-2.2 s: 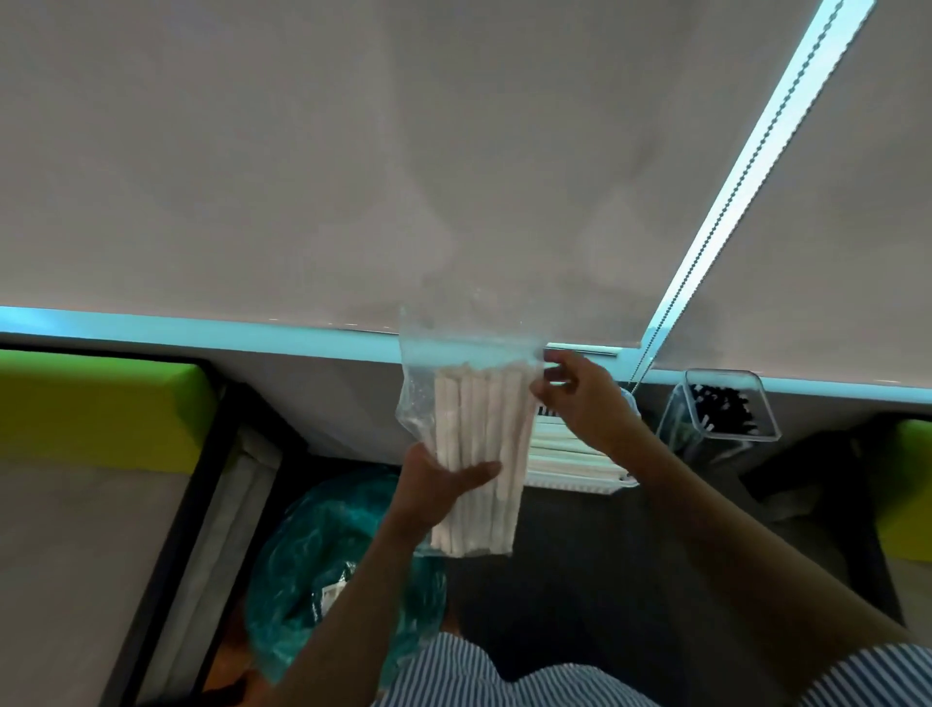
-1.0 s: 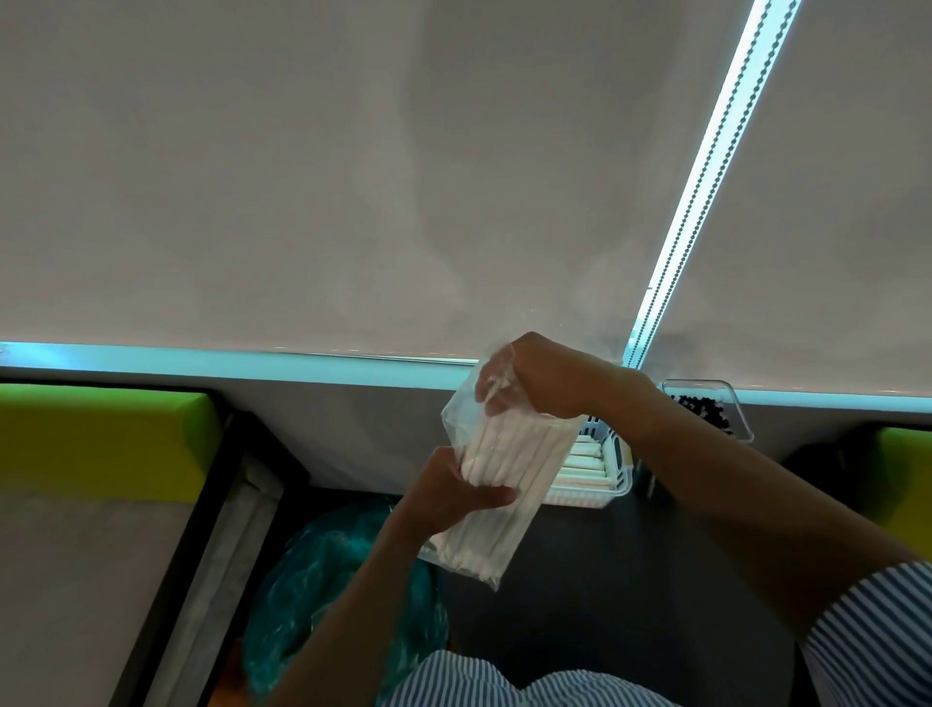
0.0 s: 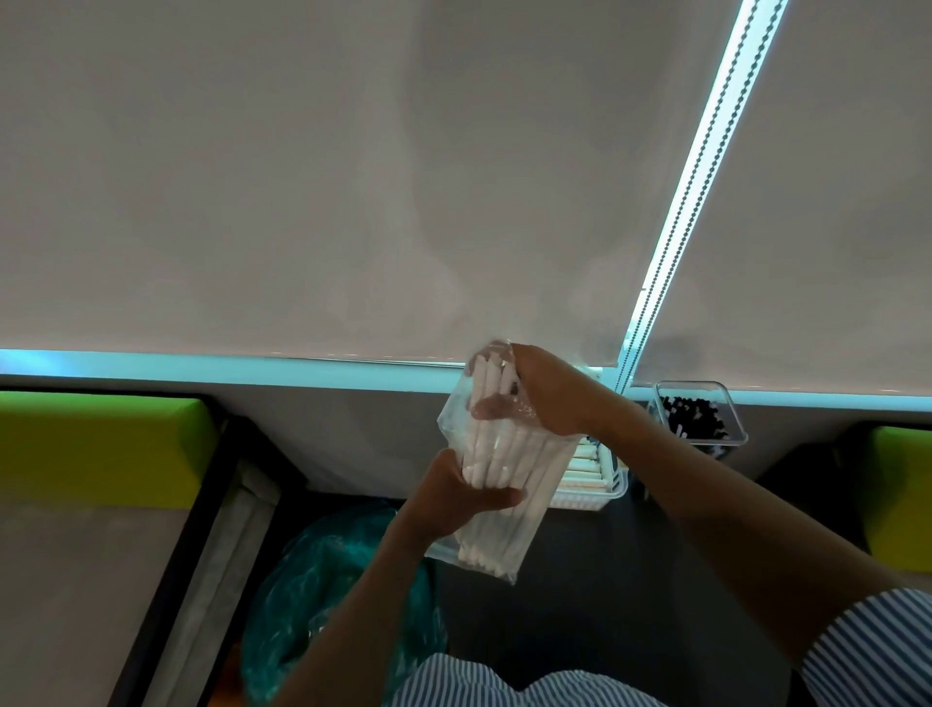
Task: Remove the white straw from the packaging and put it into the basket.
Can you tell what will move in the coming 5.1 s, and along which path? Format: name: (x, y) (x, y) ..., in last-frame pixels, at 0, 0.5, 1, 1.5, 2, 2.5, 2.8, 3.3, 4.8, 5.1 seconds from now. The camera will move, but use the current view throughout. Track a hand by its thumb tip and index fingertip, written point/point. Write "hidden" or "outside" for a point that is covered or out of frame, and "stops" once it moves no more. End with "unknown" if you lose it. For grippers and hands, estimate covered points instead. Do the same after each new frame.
clear plastic straw bag: (505, 461) (499, 461) (494, 474) (436, 471) (405, 452) (384, 455) (387, 459) (397, 462) (489, 446) (502, 450)
bunch of white wrapped straws: (484, 437) (493, 408) (509, 362) (553, 274) (534, 404) (517, 453) (521, 460) hidden hidden hidden
left hand: (519, 493)/(509, 461) (515, 491)/(503, 462) (503, 503)/(495, 486) (450, 503)/(445, 490) (419, 482)/(408, 473) (397, 492)/(389, 482) (396, 496)/(390, 483) (405, 494)/(399, 484) (511, 472)/(491, 445) (518, 476)/(502, 452)
right hand: (466, 409)/(471, 377) (499, 361)/(498, 341) (509, 316)/(507, 313) (545, 243)/(545, 243) (508, 397)/(511, 379) (504, 458)/(501, 458) (519, 455)/(514, 458) (486, 415)/(485, 410) (504, 376)/(503, 378) (514, 406)/(524, 388)

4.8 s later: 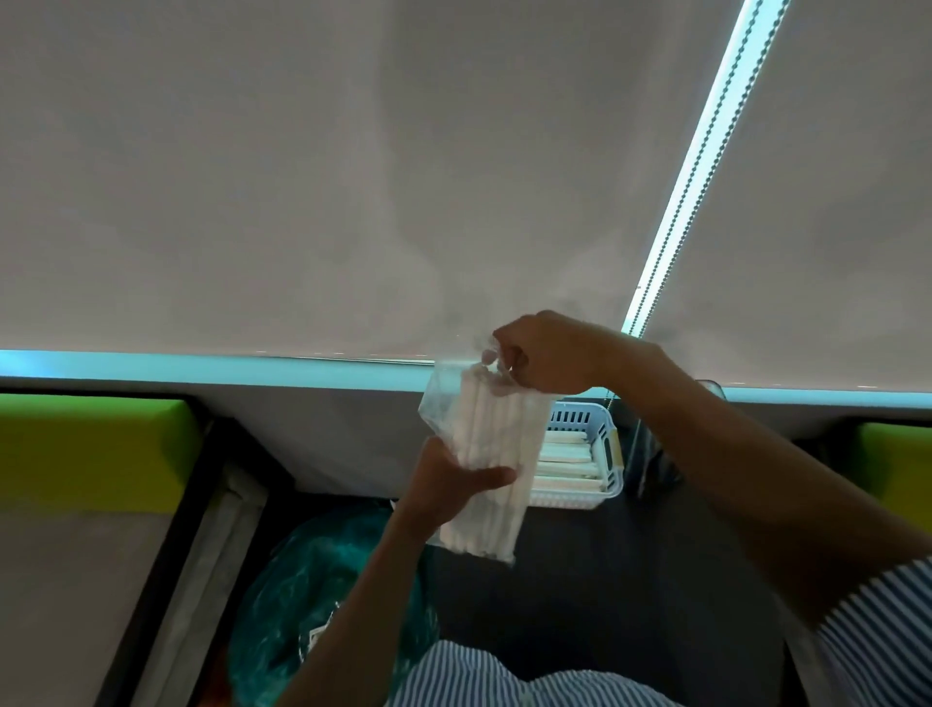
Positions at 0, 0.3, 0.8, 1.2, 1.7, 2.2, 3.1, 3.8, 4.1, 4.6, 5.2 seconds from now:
clear plastic straw bag: (488, 449) (500, 452) (506, 438) (509, 437) (510, 436) (509, 427) (501, 438) (449, 444) (433, 438) (412, 428) (400, 437)
bunch of white wrapped straws: hidden hidden hidden (533, 437) (538, 428) (544, 410) (547, 379) (588, 255) (583, 288) (530, 406) (523, 442)
left hand: (510, 474)/(488, 447) (517, 479)/(500, 454) (521, 470)/(505, 449) (525, 461)/(513, 431) (531, 449)/(510, 420) (528, 437)/(507, 411) (519, 449)/(502, 424) (464, 464)/(445, 461) (446, 454)/(429, 453) (417, 452)/(401, 452) (403, 463)/(388, 465)
right hand: (503, 377)/(503, 379) (513, 408)/(523, 389) (532, 426)/(533, 392) (524, 390)/(534, 380) (521, 357)/(524, 339) (522, 350)/(524, 348) (539, 326)/(543, 319) (597, 208)/(602, 200) (582, 257)/(581, 245) (509, 396)/(506, 389) (506, 442)/(495, 445)

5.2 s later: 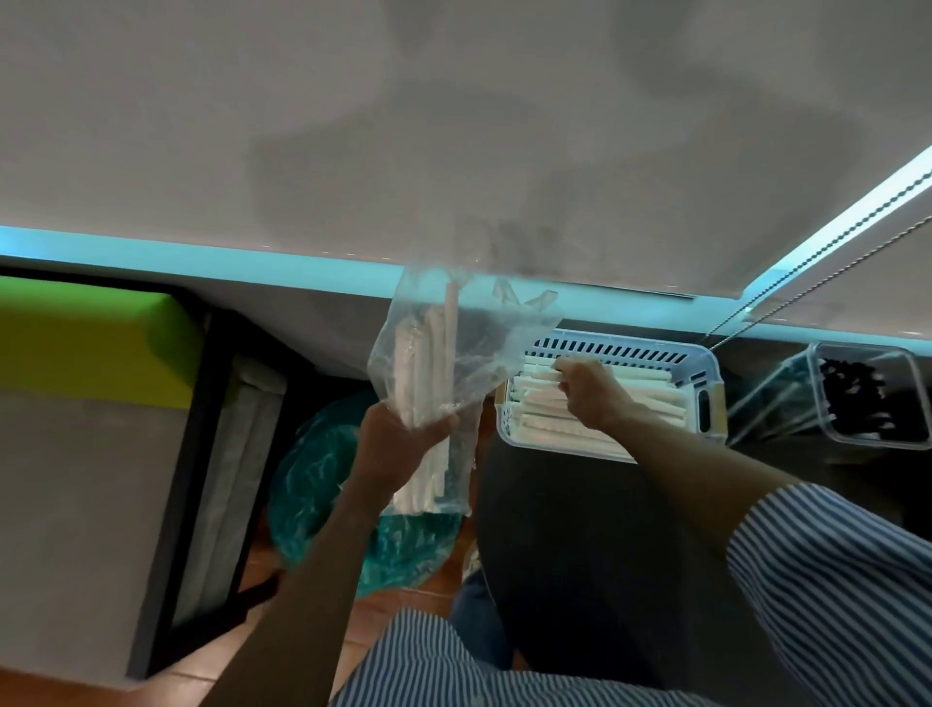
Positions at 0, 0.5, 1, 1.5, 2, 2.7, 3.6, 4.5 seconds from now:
clear plastic straw bag: (447, 386) (458, 394) (531, 416) (596, 469) (607, 495) (553, 478) (451, 441) (448, 406)
bunch of white wrapped straws: hidden hidden hidden (621, 466) (660, 491) (702, 436) (675, 375) (590, 426)
bunch of white wrapped straws: hidden hidden hidden hidden (572, 492) (510, 497) (419, 472) (413, 437)
left hand: (453, 422)/(432, 420) (468, 430)/(453, 425) (546, 448)/(523, 433) (623, 495)/(607, 463) (629, 503)/(626, 482) (568, 510)/(549, 505) (462, 459)/(447, 480) (452, 437)/(445, 437)
right hand: (574, 384)/(562, 389) (578, 335)/(568, 323) (609, 304)/(595, 295) (618, 419)/(612, 386) (642, 426)/(638, 425) (743, 362)/(715, 349) (651, 350)/(664, 312) (583, 431)/(582, 434)

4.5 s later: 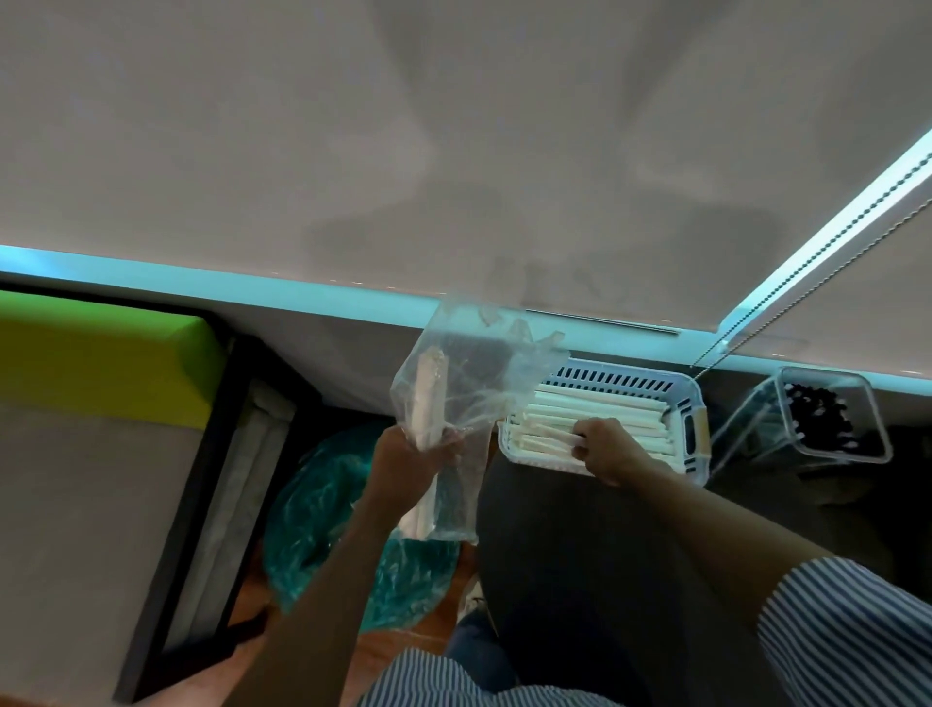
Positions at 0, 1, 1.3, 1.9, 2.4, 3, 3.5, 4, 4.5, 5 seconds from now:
clear plastic straw bag: (456, 415) (514, 430) (563, 450) (603, 493) (601, 501) (522, 465) (471, 430) stops
bunch of white wrapped straws: (424, 442) (482, 454) (529, 466) (604, 520) (643, 473) (721, 349) (666, 344) (593, 402) (588, 411) hidden
left hand: (459, 443)/(452, 444) (520, 458)/(511, 465) (572, 473)/(564, 477) (630, 522)/(621, 511) (632, 526)/(616, 524) (536, 497)/(535, 502) (479, 435)/(477, 451) (485, 427)/(492, 448) (481, 430)/(488, 449) (488, 436)/(488, 446)
right hand: (578, 450)/(578, 453) (668, 355)/(666, 330) (643, 379)/(635, 380) (626, 449)/(618, 421) (662, 405)/(658, 389) (736, 305)/(741, 295) (636, 315)/(637, 303) (575, 402)/(571, 402) (557, 407)/(557, 397) (550, 394)/(549, 374)

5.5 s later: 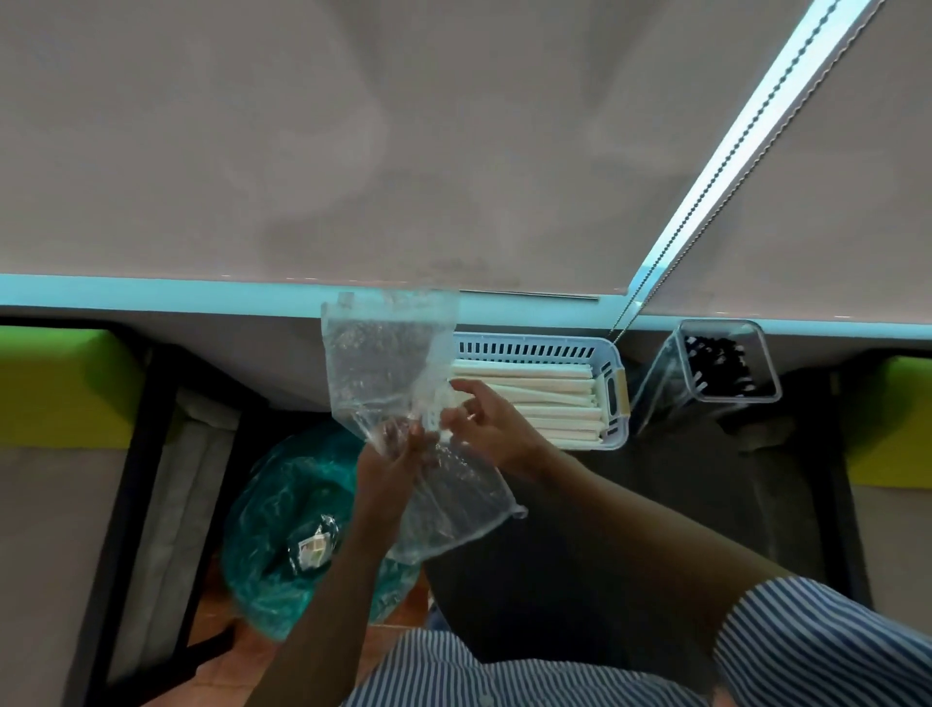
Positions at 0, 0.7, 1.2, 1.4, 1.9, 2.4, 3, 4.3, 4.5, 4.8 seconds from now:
clear plastic straw bag: (411, 431) (565, 555) (560, 548) (557, 535) stops
left hand: (425, 428)/(428, 434) (499, 560)/(486, 556) (456, 479)/(440, 464) (474, 444)/(441, 409) (486, 445)/(427, 372) (488, 440)/(428, 370) (496, 435)/(432, 364) (495, 432)/(430, 364) (496, 431)/(430, 368) (496, 431)/(432, 372)
right hand: (443, 411)/(451, 386) (619, 539)/(605, 541) (592, 520)/(584, 491) (586, 485)/(581, 468) (555, 402)/(592, 390) (532, 407)/(577, 394) (556, 390)/(589, 399) (584, 358)/(580, 372) (581, 359)/(580, 374) (581, 362)/(586, 379)

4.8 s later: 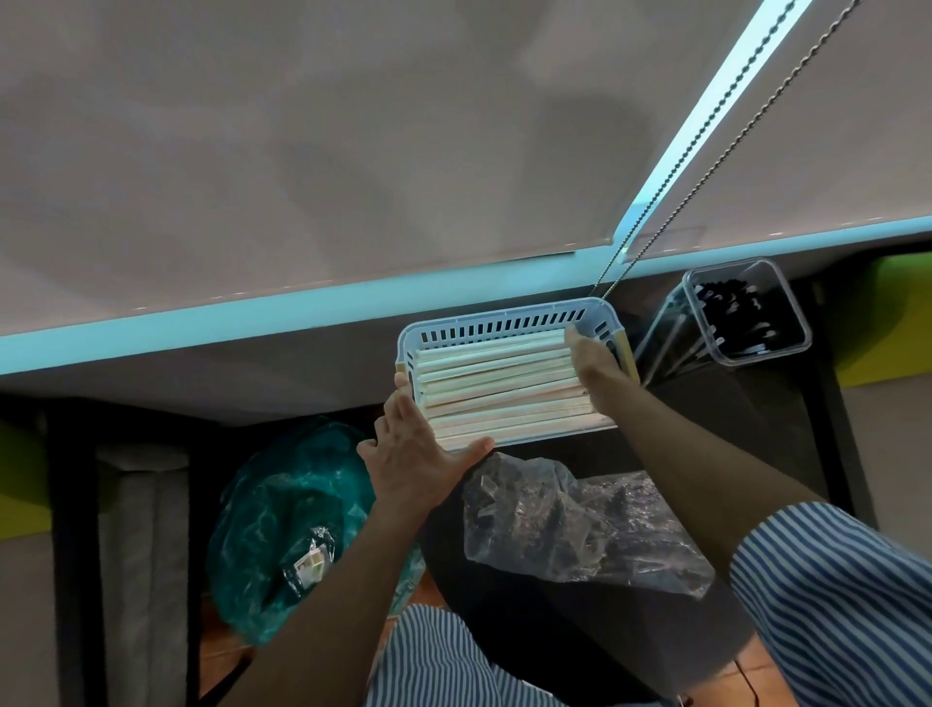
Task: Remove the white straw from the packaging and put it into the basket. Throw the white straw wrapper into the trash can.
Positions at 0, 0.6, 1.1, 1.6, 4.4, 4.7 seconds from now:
clear plastic straw bag: (578, 525) (578, 525) (578, 525) (578, 525) (310, 540) (317, 515)
left hand: (493, 437)/(403, 380) (493, 437)/(401, 380) (493, 436)/(395, 376) (496, 437)/(401, 380) (284, 541)/(283, 546) (301, 585)/(272, 591)
right hand: (569, 329)/(575, 344) (563, 335)/(577, 356) (550, 363)/(577, 370) (565, 363)/(584, 374) (307, 536)/(301, 541) (319, 519)/(314, 520)

